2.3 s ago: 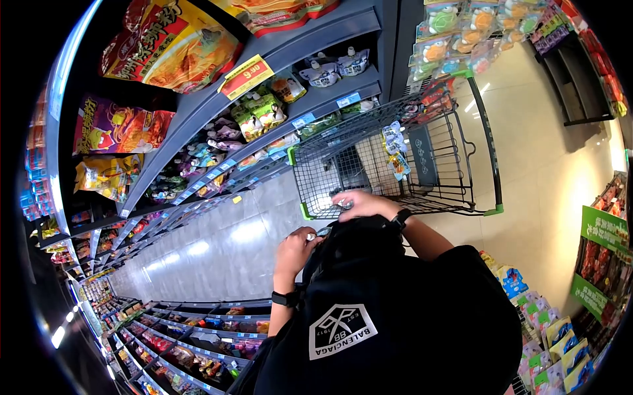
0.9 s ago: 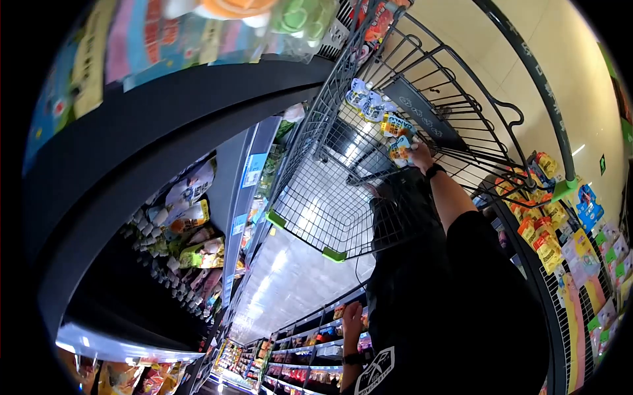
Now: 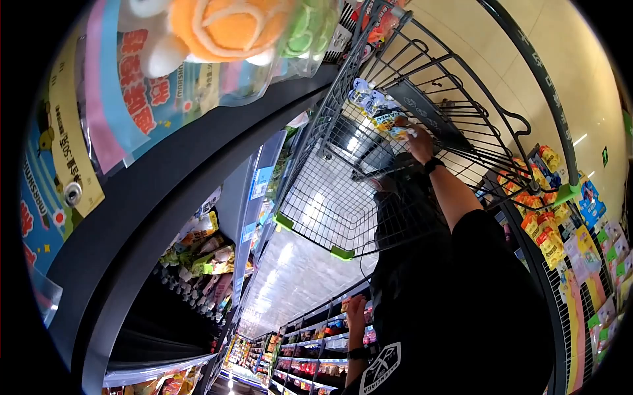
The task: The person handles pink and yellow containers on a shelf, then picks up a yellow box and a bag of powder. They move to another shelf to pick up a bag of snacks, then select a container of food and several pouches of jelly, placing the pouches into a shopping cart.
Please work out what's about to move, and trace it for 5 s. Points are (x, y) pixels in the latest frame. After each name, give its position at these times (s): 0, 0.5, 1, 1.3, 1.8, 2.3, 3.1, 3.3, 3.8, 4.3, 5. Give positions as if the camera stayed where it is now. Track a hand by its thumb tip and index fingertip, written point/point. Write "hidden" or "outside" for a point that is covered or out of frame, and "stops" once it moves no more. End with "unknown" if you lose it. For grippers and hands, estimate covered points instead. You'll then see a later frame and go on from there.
green apple jelly pouch: (217, 264) (217, 264) (217, 264) (217, 264) (202, 258) (239, 308) (379, 335) (395, 332) (418, 336) (404, 348) (354, 369)
green apple jelly pouch: hidden hidden hidden hidden hidden (219, 335) (213, 305) (209, 292) (211, 304) (267, 378) outside
left hand: (363, 301)/(362, 296) (354, 298)/(353, 292) (319, 298)/(314, 293) (259, 315)/(253, 311) (207, 289)/(188, 282) (239, 341)/(237, 337) (229, 280)/(214, 273) (224, 267)/(212, 263) (214, 281)/(216, 274) (270, 344)/(276, 343) (326, 372)/(330, 366)
right hand: (402, 132)/(404, 128) (418, 142)/(421, 135) (418, 228)/(422, 218) (415, 280)/(415, 272) (417, 330)/(418, 325) (395, 344)/(397, 341) (359, 359)/(361, 348) (377, 355)/(382, 344) (404, 357)/(410, 346) (389, 370)/(391, 357) (341, 392)/(336, 380)

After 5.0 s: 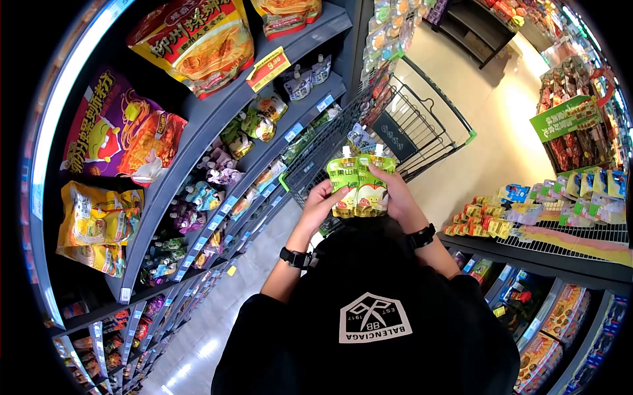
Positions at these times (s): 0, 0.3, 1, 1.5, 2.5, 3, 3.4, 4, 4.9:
green apple jelly pouch: (374, 184) (380, 181) (408, 168) (394, 160) (382, 165) stops
green apple jelly pouch: (343, 185) (347, 184) (342, 203) (325, 254) (350, 229) (373, 178) (391, 162) (388, 160) (386, 173)
left hand: (345, 189)/(349, 188) (351, 188)/(355, 183) (344, 212)/(338, 203) (331, 253)/(326, 253) (362, 219)/(352, 222) (365, 193)/(356, 191) (358, 215)/(352, 216) (346, 219)/(340, 220) (247, 202)/(235, 192)
right hand: (373, 167)/(365, 164) (381, 165)/(373, 163) (413, 166)/(418, 168) (398, 159)/(400, 157) (363, 173)/(357, 171) (378, 172)/(377, 174) (389, 169)/(387, 170) (392, 162)/(392, 164) (371, 202)/(372, 198)

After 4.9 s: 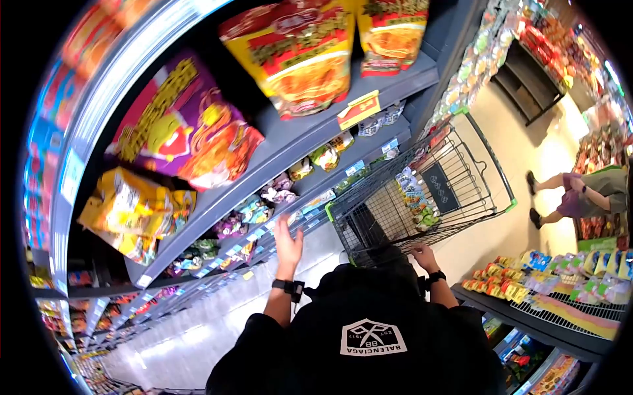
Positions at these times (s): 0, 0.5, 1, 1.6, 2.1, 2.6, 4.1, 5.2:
pink-purple jelly pouch: (282, 193) (280, 193) (354, 241) (397, 233) (438, 234) (443, 217) (405, 182) (405, 182)
pink-purple jelly pouch: hidden hidden (268, 200) (279, 183) (282, 184) (343, 223) (401, 210) (398, 189)
left hand: (300, 229)/(290, 217) (282, 204)/(279, 200) (341, 246)/(340, 237) (281, 193)/(271, 177) (282, 193)/(277, 190) (338, 227)/(337, 224) (391, 232)/(384, 229) (362, 252)/(357, 246)
right hand: (412, 251)/(413, 247) (413, 247)/(413, 239) (348, 257)/(349, 237) (399, 241)/(394, 234) (447, 239)/(442, 231) (450, 211)/(452, 209) (406, 209)/(404, 213) (426, 229)/(425, 228)

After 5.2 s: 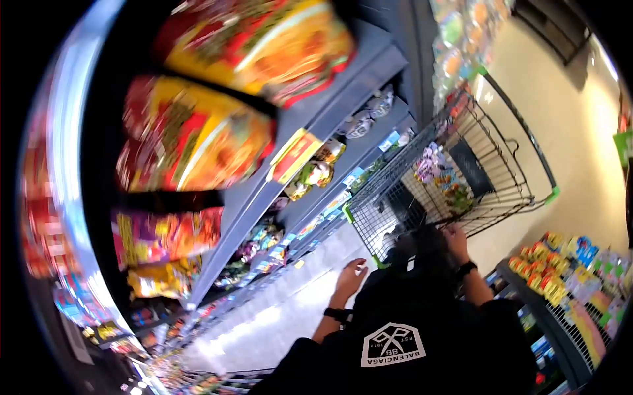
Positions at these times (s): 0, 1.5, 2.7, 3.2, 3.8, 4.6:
blue and yellow jelly pouch: hidden (289, 284) (356, 288) (362, 286) (359, 282) (384, 262)
blue and yellow jelly pouch: hidden (239, 261) (254, 251) (254, 243) (272, 282) (361, 258)
left hand: (367, 268)/(364, 260) (289, 279)/(288, 273) (257, 248)/(252, 243) (252, 237)/(244, 234) (272, 271)/(267, 265) (361, 253)/(360, 245)
right hand: (446, 231)/(447, 228) (352, 291)/(355, 273) (369, 281)/(365, 274) (376, 279)/(372, 270) (373, 275)/(369, 267) (385, 263)/(386, 253)

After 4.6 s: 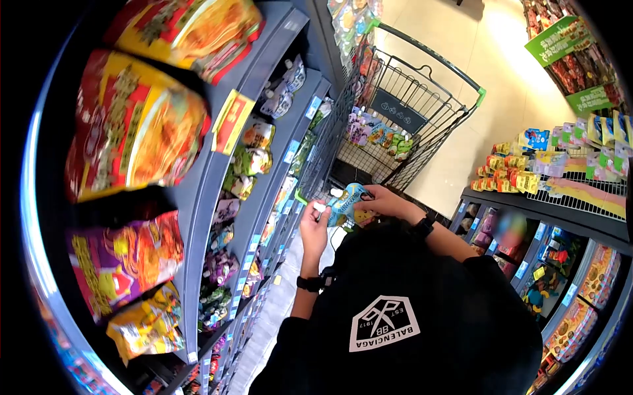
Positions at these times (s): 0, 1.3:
blue and yellow jelly pouch: (354, 203) (378, 129)
blue and yellow jelly pouch: (330, 210) (363, 200)
left hand: (329, 209)/(324, 203) (361, 200)/(356, 200)
right hand: (356, 207)/(352, 200) (374, 154)/(370, 149)

